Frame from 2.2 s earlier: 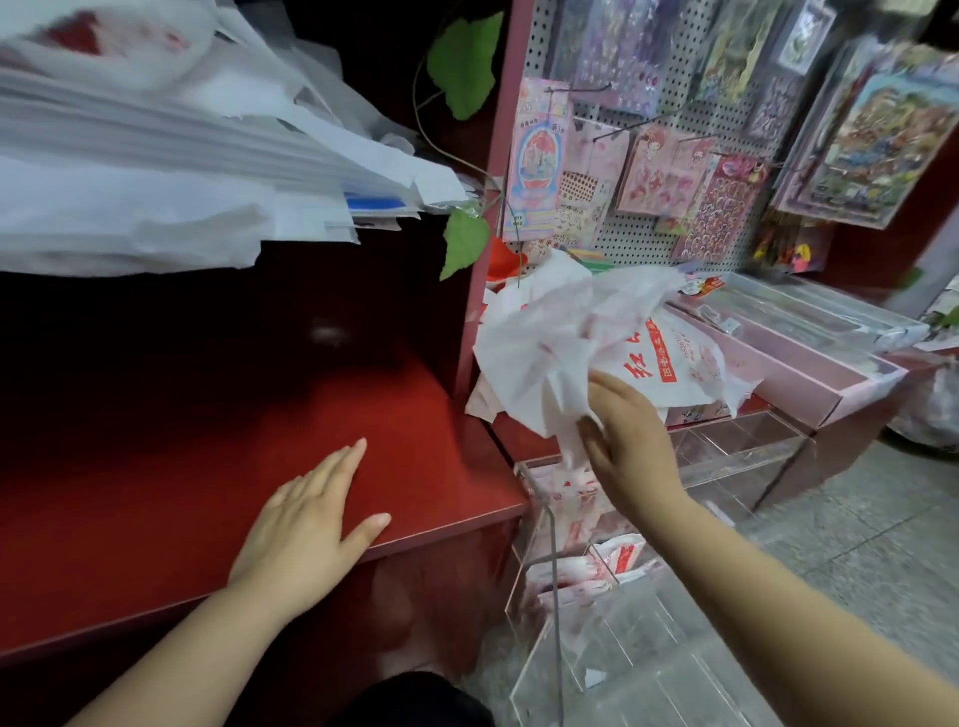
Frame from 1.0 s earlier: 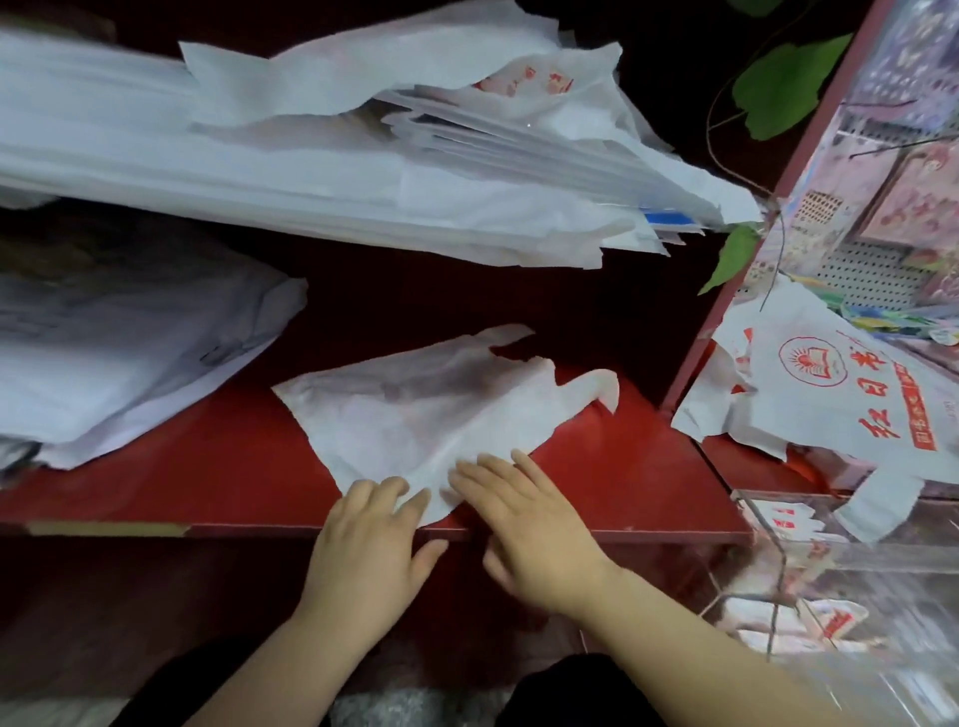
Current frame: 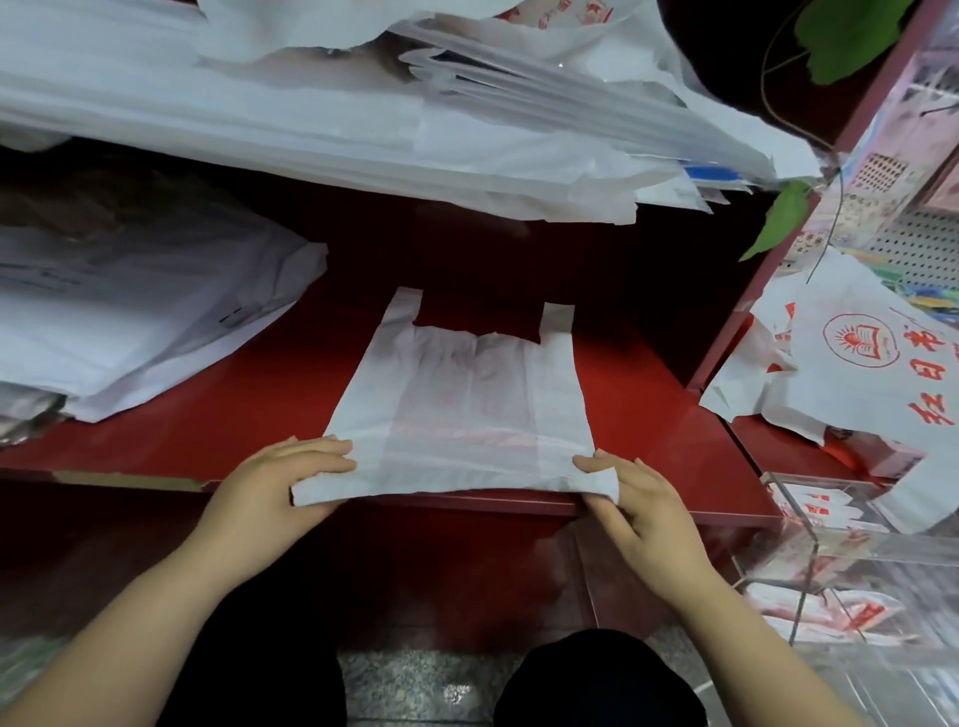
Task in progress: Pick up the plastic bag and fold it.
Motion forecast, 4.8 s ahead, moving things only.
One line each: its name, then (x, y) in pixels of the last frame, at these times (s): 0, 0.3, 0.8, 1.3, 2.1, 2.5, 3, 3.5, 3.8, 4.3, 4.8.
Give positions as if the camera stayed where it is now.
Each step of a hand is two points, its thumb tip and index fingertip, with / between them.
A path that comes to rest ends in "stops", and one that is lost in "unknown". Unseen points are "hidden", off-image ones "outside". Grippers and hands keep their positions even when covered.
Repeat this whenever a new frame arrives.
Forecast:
white plastic bag with red print: (465, 408) (466, 406) (468, 409) (475, 409) (447, 413) (408, 402) (445, 429) (431, 420) (434, 412) (426, 403) (440, 414)
left hand: (344, 500)/(383, 469) (345, 423)/(337, 455) (355, 423)/(334, 415) (447, 442)/(452, 395) (392, 543)/(393, 429) (416, 525)/(419, 488) (342, 511)/(370, 486) (284, 406)/(289, 391) (414, 401)/(420, 385) (512, 446)/(506, 399) (445, 431)/(427, 386)
right hand: (582, 483)/(559, 466) (595, 447)/(601, 489) (585, 448)/(586, 428) (581, 486)/(567, 452) (578, 454)/(577, 418) (464, 541)/(446, 470) (548, 510)/(517, 500) (550, 434)/(553, 454) (544, 433)/(550, 449) (545, 424)/(556, 397) (568, 426)/(584, 389)

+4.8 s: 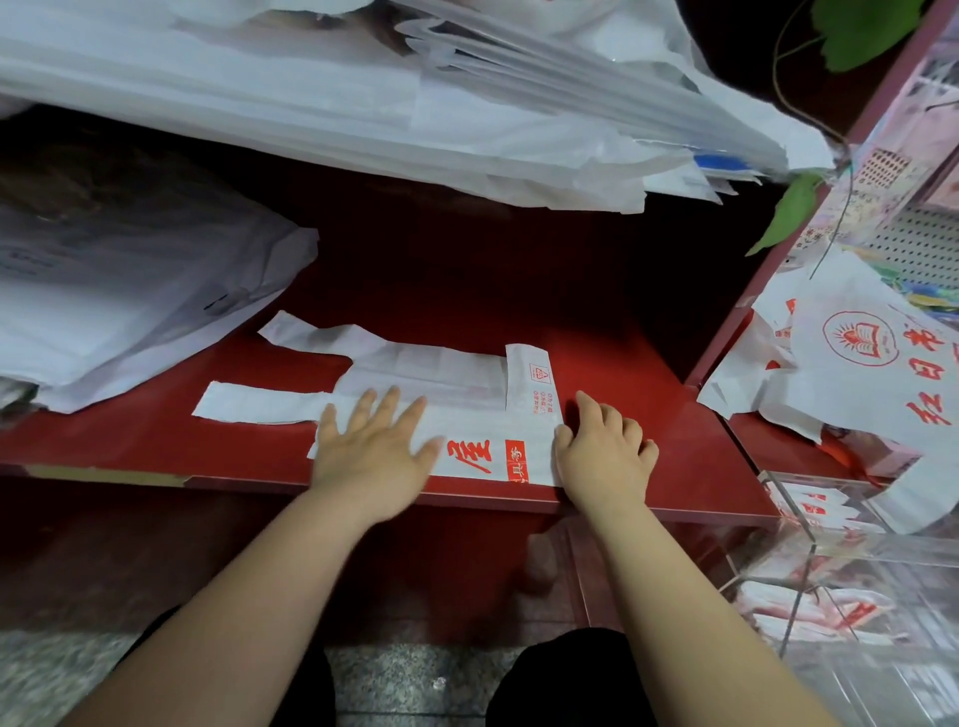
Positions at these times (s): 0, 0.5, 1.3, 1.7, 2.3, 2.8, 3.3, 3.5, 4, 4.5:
white plastic bag with red print: (435, 408) (460, 405) (441, 403) (447, 395) (427, 406) (437, 423) (422, 420) (413, 418) (404, 421) (397, 408)
left hand: (439, 426)/(421, 379) (456, 406)/(465, 379) (532, 454)/(551, 421) (544, 465)/(534, 420) (533, 499)/(555, 416) (531, 501)/(536, 508) (531, 416)/(543, 374) (514, 420)/(510, 377) (333, 413)/(299, 370) (456, 451)/(464, 403)
right hand: (565, 422)/(582, 384) (569, 433)/(573, 399) (547, 415)/(555, 403) (569, 422)/(552, 401) (577, 460)/(550, 463) (553, 475)/(544, 455) (549, 472)/(526, 467) (556, 472)/(529, 462) (557, 468)/(528, 461) (510, 481)/(509, 468)

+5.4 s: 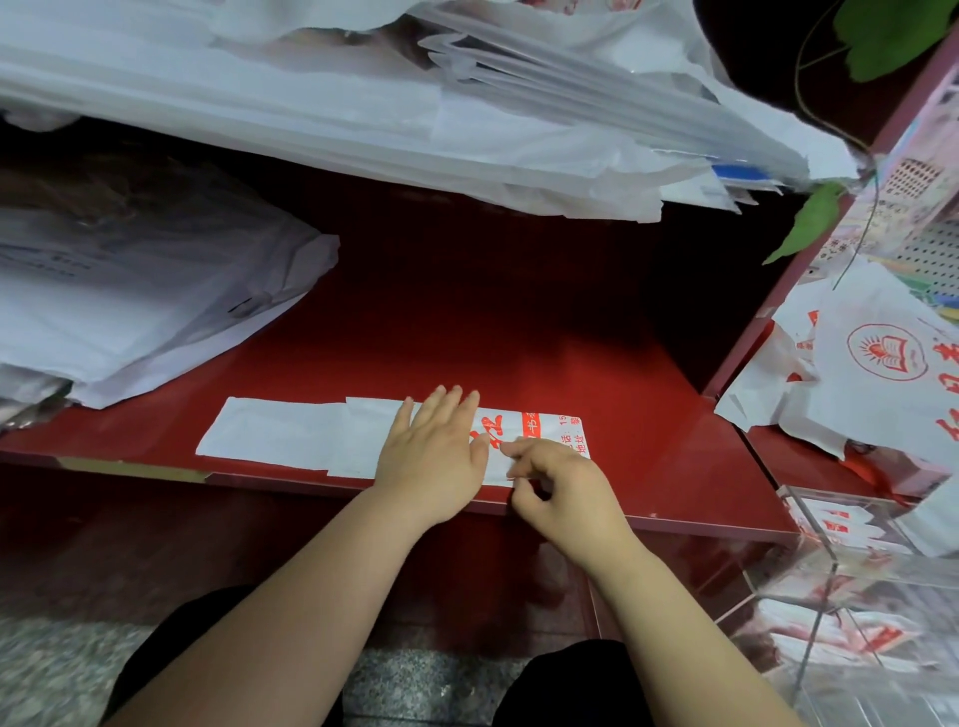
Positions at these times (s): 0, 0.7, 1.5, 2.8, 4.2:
white plastic bag with red print: (387, 436) (395, 460) (513, 485) (545, 457) (546, 448)
left hand: (484, 418)/(478, 367) (304, 507)/(347, 475) (431, 525)/(437, 496) (505, 451)/(541, 405) (520, 415)/(512, 403)
right hand: (519, 481)/(508, 479) (523, 436)/(514, 422) (553, 512)/(514, 490) (563, 442)/(573, 458) (573, 494)/(579, 430)

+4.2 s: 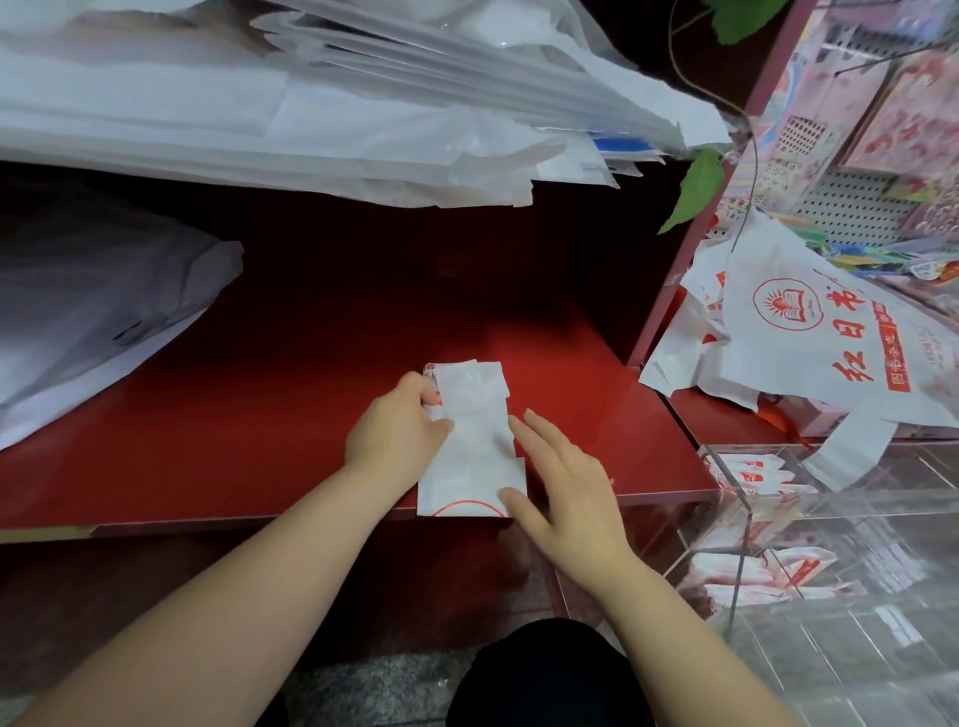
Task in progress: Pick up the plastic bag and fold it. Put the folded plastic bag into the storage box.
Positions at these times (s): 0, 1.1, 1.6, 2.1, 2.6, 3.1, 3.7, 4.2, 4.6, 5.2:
white plastic bag with red print: (470, 442) (470, 444) (476, 466) (471, 448) (467, 451) (484, 449) (471, 475) (498, 510) (726, 555) outside
left hand: (443, 411)/(433, 400) (456, 554)/(452, 467) (450, 490)/(444, 496) (441, 447)/(412, 482) (457, 438)/(442, 431) (479, 431)/(478, 387) (466, 523)/(471, 406) (484, 495)/(476, 511) (712, 542)/(684, 530) (869, 595)/(848, 561)
right hand: (499, 485)/(501, 419) (501, 503)/(490, 472) (502, 528)/(489, 465) (495, 466)/(507, 466) (500, 420)/(513, 400) (504, 415)/(521, 387) (455, 509)/(476, 462) (495, 533)/(501, 512) (727, 538)/(708, 507) outside/(940, 559)

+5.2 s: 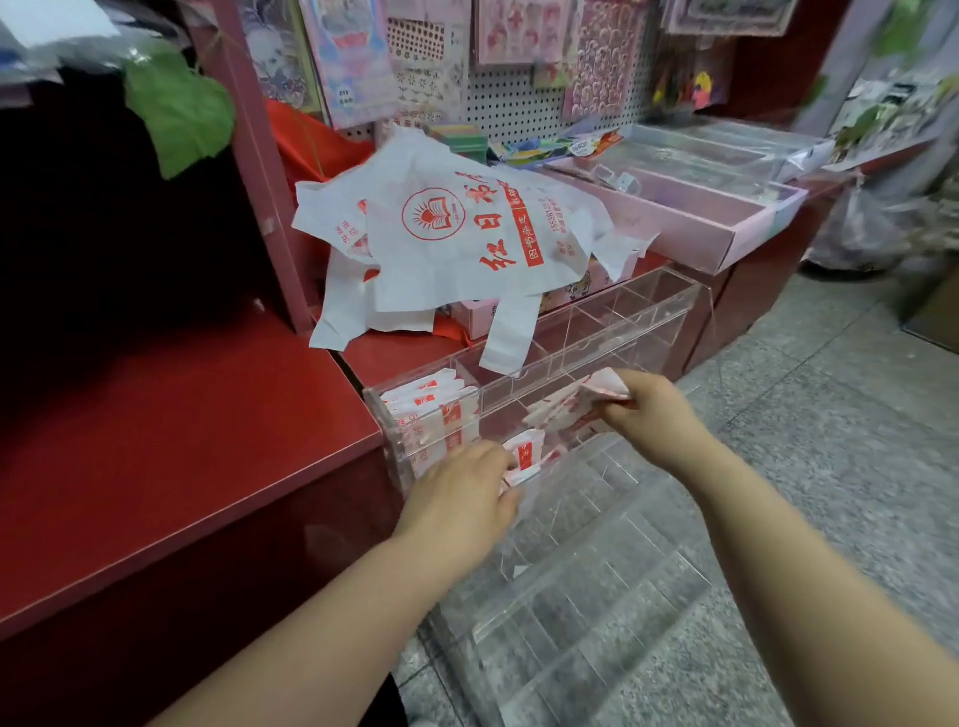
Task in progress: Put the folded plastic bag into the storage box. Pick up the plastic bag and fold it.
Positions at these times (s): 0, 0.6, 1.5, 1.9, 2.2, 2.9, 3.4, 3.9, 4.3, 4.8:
white plastic bag with red print: (577, 399) (574, 390) (517, 450) (516, 444) (513, 455) stops
white plastic bag with red print: (477, 228) (477, 228) (477, 228) (477, 228) (477, 228) (477, 228) (461, 215) (332, 406) (147, 525) (1, 493)
left hand: (525, 465)/(518, 438) (554, 483)/(536, 429) (535, 570)/(531, 495) (542, 516)/(537, 455) (543, 494)/(545, 435) (257, 469)/(251, 398) (241, 447)/(261, 442) (99, 417)/(115, 394) outside outside
right hand: (601, 403)/(581, 402) (592, 400)/(572, 376) (545, 468)/(538, 460) (534, 420)/(523, 420) (532, 432)/(520, 429) (435, 332)/(445, 283) (418, 260)/(418, 267) (128, 454)/(139, 463) outside/(46, 491) (44, 511)/(84, 448)

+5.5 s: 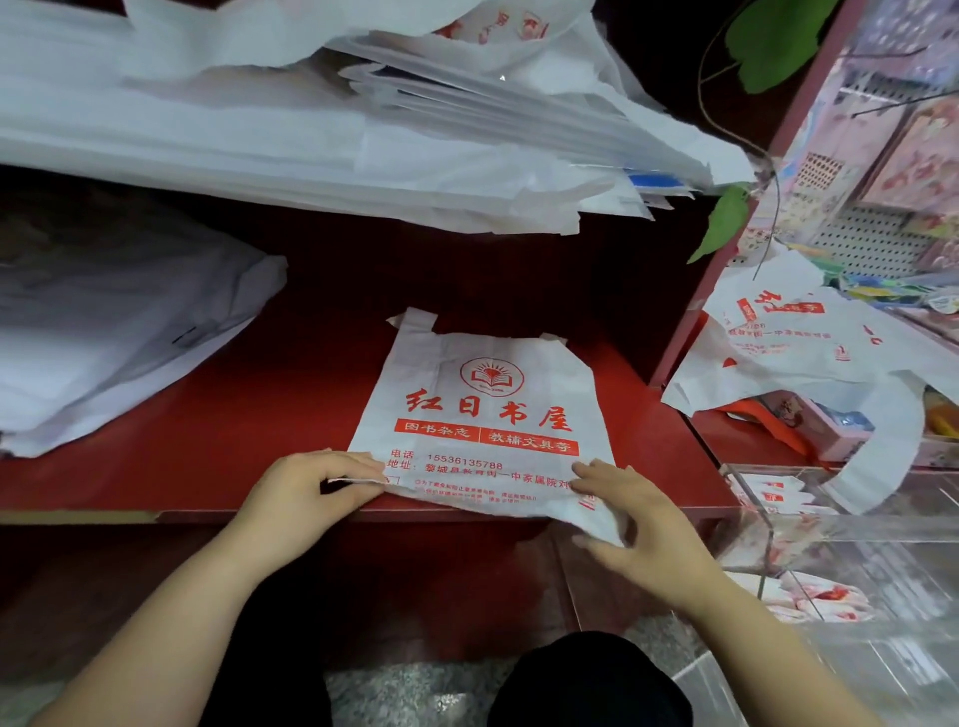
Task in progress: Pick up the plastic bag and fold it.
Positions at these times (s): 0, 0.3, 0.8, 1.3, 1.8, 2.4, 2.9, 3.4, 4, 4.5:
white plastic bag with red print: (487, 420) (488, 413) (489, 413) (492, 412) (492, 411) (497, 413) (415, 421) (397, 449) (400, 428) (423, 420)
left hand: (375, 493)/(392, 495) (375, 456)/(375, 477) (392, 418)/(357, 455) (392, 412)/(373, 393) (477, 465)/(466, 418) (467, 525)/(469, 412) (353, 533)/(370, 496) (425, 543)/(441, 513) (243, 426)/(245, 428) (419, 425)/(419, 424)
right hand: (563, 542)/(556, 477) (596, 472)/(601, 509) (605, 449)/(601, 441) (609, 465)/(603, 431) (568, 458)/(575, 434) (596, 516)/(589, 433) (487, 503)/(474, 451) (486, 513)/(478, 501) (525, 438)/(511, 437) (531, 442)/(527, 417)

